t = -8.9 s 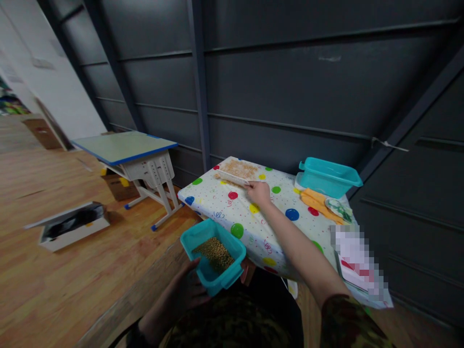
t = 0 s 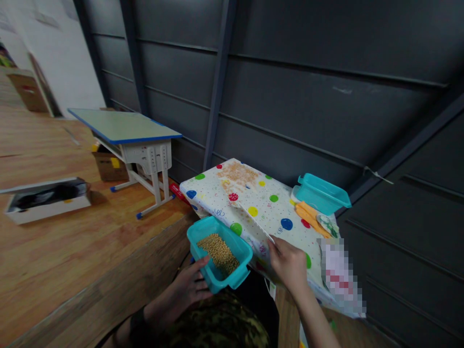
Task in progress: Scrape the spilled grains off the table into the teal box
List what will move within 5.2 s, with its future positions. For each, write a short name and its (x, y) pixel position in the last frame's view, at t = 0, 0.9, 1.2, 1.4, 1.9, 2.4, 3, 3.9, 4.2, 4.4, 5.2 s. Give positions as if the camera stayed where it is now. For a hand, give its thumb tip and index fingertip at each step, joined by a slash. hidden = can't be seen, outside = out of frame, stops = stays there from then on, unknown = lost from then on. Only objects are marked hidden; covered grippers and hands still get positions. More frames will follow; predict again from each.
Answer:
teal plastic box: (220, 253) (218, 250) (218, 250) (218, 250) (217, 249) (215, 248) stops
white slotted plastic scraper: (253, 226) (252, 212) (251, 212) (250, 211) (248, 213) (245, 215) (250, 224) (250, 221) (253, 226) stops
left hand: (208, 256)/(212, 262) (206, 254)/(210, 259) (206, 253)/(209, 258) (206, 253)/(210, 259) (205, 252)/(209, 258) (203, 251)/(208, 255) stops
right hand: (272, 242)/(265, 238) (267, 223)/(263, 225) (266, 222)/(262, 221) (265, 223)/(261, 222) (264, 224)/(258, 224) (260, 227)/(253, 226) (267, 237)/(262, 238) (265, 230)/(262, 238) (267, 237)/(264, 241) (266, 243)/(263, 249) (266, 236)/(265, 246)

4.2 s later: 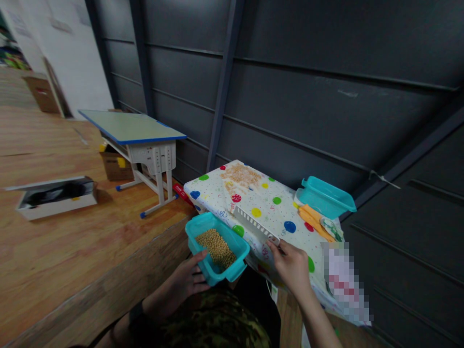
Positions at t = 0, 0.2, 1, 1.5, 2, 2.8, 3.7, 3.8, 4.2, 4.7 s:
white slotted plastic scraper: (255, 228) (254, 231) (255, 229) (253, 224) (252, 221) (240, 229) (242, 182) (240, 181) (235, 186) (234, 189)
right hand: (270, 239)/(266, 244) (269, 245)/(265, 251) (268, 238)/(267, 249) (267, 233)/(268, 249) (266, 229)/(268, 244) (254, 244)/(249, 249) (251, 194)/(251, 201) (249, 193)/(249, 200) (247, 195)/(246, 202) (246, 198)/(245, 204)

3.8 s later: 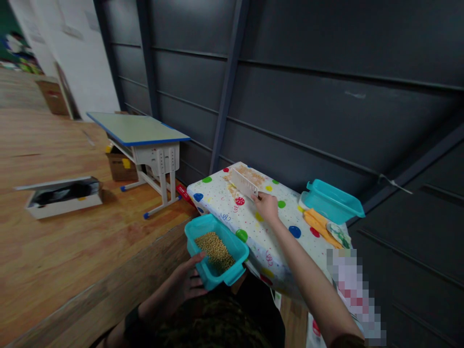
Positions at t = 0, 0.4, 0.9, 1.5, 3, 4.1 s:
white slotted plastic scraper: (244, 184) (239, 189) (238, 192) (239, 196) (243, 199) (252, 224)
right hand: (253, 197)/(253, 203) (251, 198)/(250, 205) (250, 202)/(249, 207) (250, 207)/(251, 215) (253, 213)/(258, 223) (262, 240)/(266, 259)

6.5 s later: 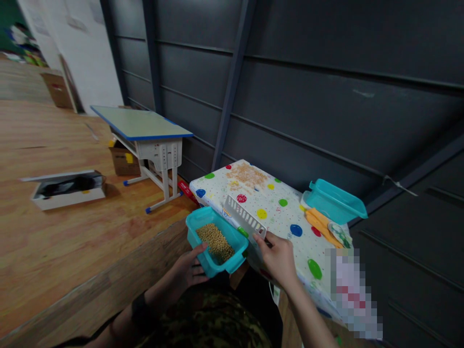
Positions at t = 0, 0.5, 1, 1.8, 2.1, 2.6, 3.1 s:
white slotted plastic scraper: (243, 218) (242, 223) (265, 188) (255, 184) (259, 179) (245, 179) (265, 181)
right hand: (255, 232)/(256, 246) (256, 238)/(258, 254) (268, 201)/(269, 205) (261, 194)/(264, 193) (263, 188)/(266, 187) (247, 187)/(251, 186) (271, 189)/(273, 187)

